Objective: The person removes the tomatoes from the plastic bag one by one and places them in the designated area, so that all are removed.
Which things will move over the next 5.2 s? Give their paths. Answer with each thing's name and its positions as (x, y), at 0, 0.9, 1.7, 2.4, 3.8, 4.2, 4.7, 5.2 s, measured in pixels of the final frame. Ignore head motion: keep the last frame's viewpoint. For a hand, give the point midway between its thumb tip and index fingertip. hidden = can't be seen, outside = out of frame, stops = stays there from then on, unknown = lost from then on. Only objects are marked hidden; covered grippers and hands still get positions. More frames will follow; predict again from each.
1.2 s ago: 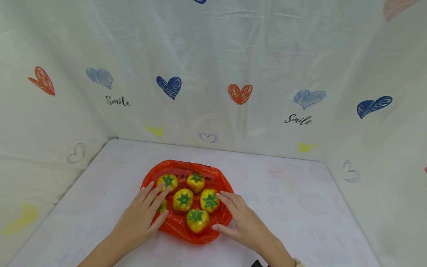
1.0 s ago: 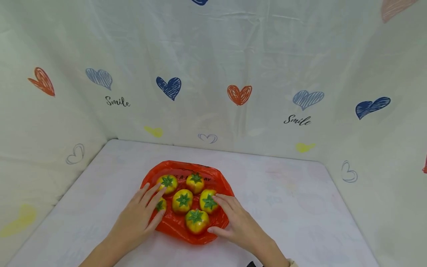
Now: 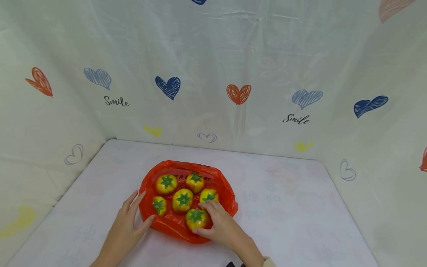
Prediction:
yellow-red tomato: (196, 220) (195, 219) (199, 217) (210, 212) (248, 199) (253, 198) stops
right hand: (192, 220) (193, 224) (196, 221) (206, 216) (246, 202) (252, 202) (256, 202) (256, 201)

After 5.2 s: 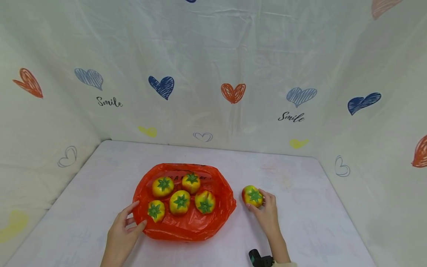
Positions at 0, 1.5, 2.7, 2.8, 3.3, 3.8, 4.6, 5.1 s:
yellow-red tomato: (205, 202) (205, 202) (205, 202) (205, 202) (205, 202) (205, 202) (204, 200) (199, 208)
right hand: (253, 199) (254, 196) (256, 211) (254, 211) (242, 210) (212, 211) (198, 207) (194, 209)

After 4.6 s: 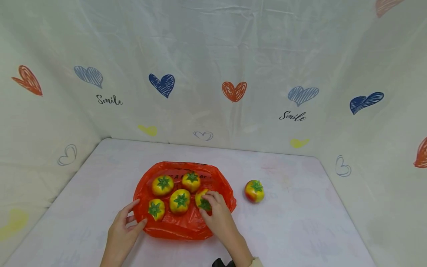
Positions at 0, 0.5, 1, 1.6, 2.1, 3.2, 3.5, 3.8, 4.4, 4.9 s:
yellow-red tomato: (204, 200) (199, 207) (198, 208) (198, 210) (205, 206) (246, 198) (254, 201) (263, 200) (277, 202) (279, 202)
right hand: (198, 206) (194, 208) (193, 211) (193, 214) (200, 208) (241, 201) (251, 203) (261, 203) (276, 203) (278, 203)

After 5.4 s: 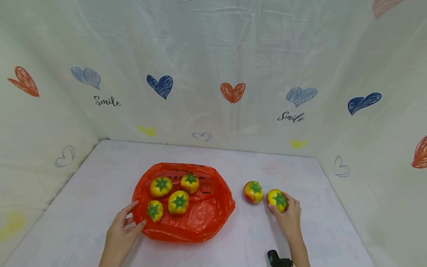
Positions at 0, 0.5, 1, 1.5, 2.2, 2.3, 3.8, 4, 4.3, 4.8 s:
right hand: (277, 202) (276, 198) (275, 195) (275, 194) (276, 195) (277, 195) (264, 215) (259, 215) (245, 216) (215, 216)

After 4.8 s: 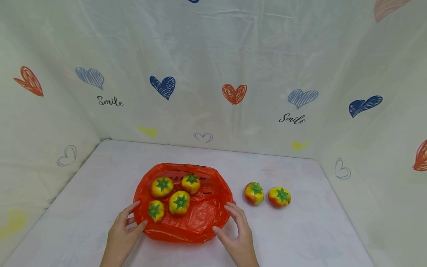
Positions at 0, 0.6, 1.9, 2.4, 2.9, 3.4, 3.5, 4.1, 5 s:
yellow-red tomato: (179, 202) (179, 202) (179, 202) (178, 203) (178, 204) (178, 205) (179, 205) (184, 204) (202, 199)
right hand: (216, 216) (189, 212) (180, 206) (178, 205) (177, 206) (177, 207) (177, 207) (182, 205) (203, 201)

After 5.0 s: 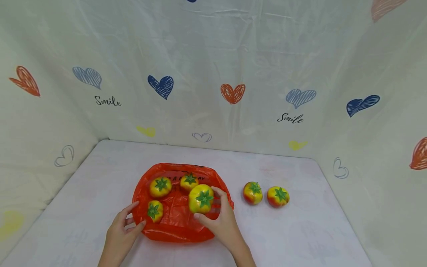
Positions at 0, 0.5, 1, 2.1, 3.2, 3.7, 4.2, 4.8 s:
yellow-red tomato: (201, 199) (216, 200) (231, 201) (253, 209) (262, 214) stops
right hand: (201, 201) (216, 202) (232, 204) (253, 210) (265, 216) stops

